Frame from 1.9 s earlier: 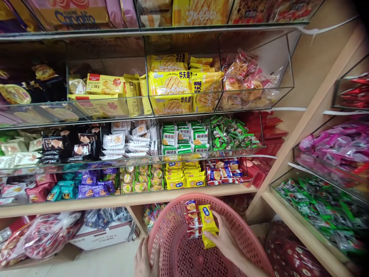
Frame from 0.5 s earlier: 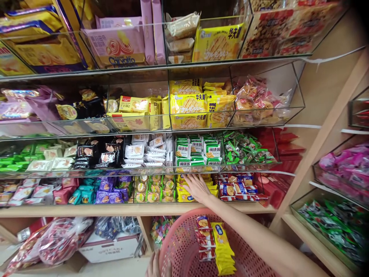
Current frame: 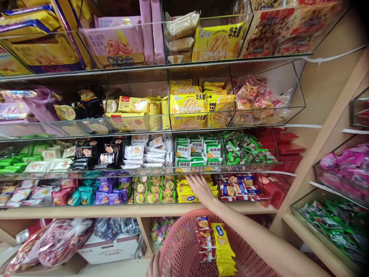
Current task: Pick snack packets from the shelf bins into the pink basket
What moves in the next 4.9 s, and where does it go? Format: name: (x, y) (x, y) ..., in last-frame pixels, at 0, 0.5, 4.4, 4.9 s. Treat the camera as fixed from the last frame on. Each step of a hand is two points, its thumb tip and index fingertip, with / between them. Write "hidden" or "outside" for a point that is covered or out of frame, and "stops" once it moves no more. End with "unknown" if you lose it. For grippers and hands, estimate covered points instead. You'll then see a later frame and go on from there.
yellow snack packet: hidden (205, 187) (218, 231) (218, 231)
right hand: (195, 184)/(185, 176) (195, 188)/(187, 183) (213, 153)/(208, 145) (217, 151)/(211, 144)

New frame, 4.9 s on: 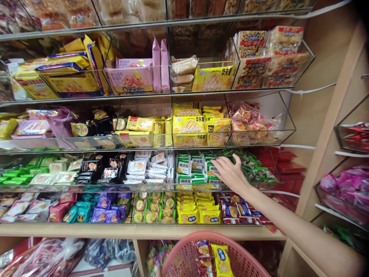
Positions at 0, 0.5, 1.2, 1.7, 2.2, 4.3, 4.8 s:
green and white cracker packet: (212, 167) (213, 169) (222, 173) outside outside outside outside
right hand: (217, 169)/(212, 161) (218, 172)/(216, 170) (221, 174)/(221, 168) outside outside (207, 250)/(204, 247) (215, 164)/(208, 157)

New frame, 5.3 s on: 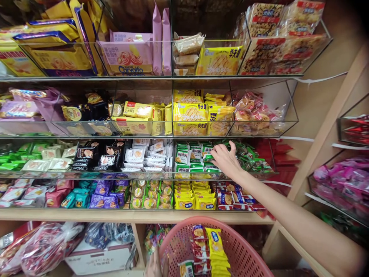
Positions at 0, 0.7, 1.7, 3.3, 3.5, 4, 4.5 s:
pink plastic basket: (214, 258) outside outside (218, 266) (217, 265) stops
green and white cracker packet: (209, 158) (193, 262) (187, 271) hidden (187, 269) stops
right hand: (214, 157)/(212, 154) (195, 262)/(197, 258) outside unknown

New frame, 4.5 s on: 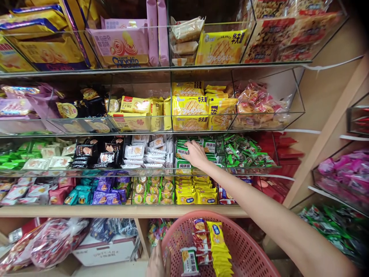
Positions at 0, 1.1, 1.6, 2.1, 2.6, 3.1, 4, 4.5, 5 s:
pink plastic basket: (217, 255) outside outside (225, 276) outside outside (223, 267) (219, 256) (217, 253)
green and white cracker packet: (193, 147) outside (187, 260) (189, 256) (191, 256) (190, 250) stops
right hand: (183, 154)/(184, 146) outside (186, 260)/(191, 265) (187, 259)/(193, 261) (193, 264)/(198, 267) outside (183, 268)/(181, 274) (197, 189)/(193, 193) (211, 147)/(205, 137)

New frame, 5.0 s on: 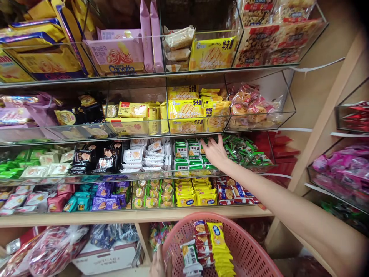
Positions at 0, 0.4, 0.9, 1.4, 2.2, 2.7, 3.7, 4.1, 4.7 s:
pink plastic basket: (219, 255) (220, 257) (219, 256) (220, 260) outside outside outside outside (226, 274)
green and white cracker packet: (205, 148) (206, 147) (206, 147) (205, 149) (190, 269) (188, 260) (189, 256) (188, 251) (188, 245)
right hand: (209, 148)/(202, 139) (209, 148)/(205, 139) (211, 147)/(205, 141) (213, 148)/(210, 148) (186, 269)/(188, 269) (185, 264)/(188, 265) outside (180, 270)/(175, 262) (185, 258)/(179, 250)

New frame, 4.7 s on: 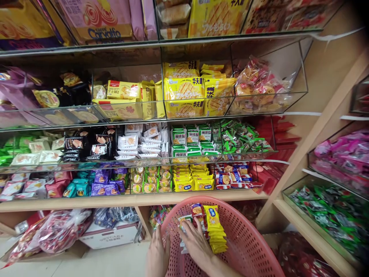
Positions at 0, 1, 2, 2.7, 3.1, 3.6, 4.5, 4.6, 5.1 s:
pink plastic basket: (219, 248) (213, 233) (216, 240) (215, 240) (219, 250) (219, 252) stops
green and white cracker packet: (193, 136) (193, 136) (193, 135) (194, 135) (191, 208) (184, 229) (185, 224) stops
right hand: (182, 236)/(176, 229) (193, 140)/(188, 129) (194, 140)/(192, 133) (200, 139)/(197, 136) (191, 213)/(194, 204) (181, 230)/(186, 233) (185, 229)/(189, 231) (184, 230)/(188, 233) (180, 226)/(182, 232)

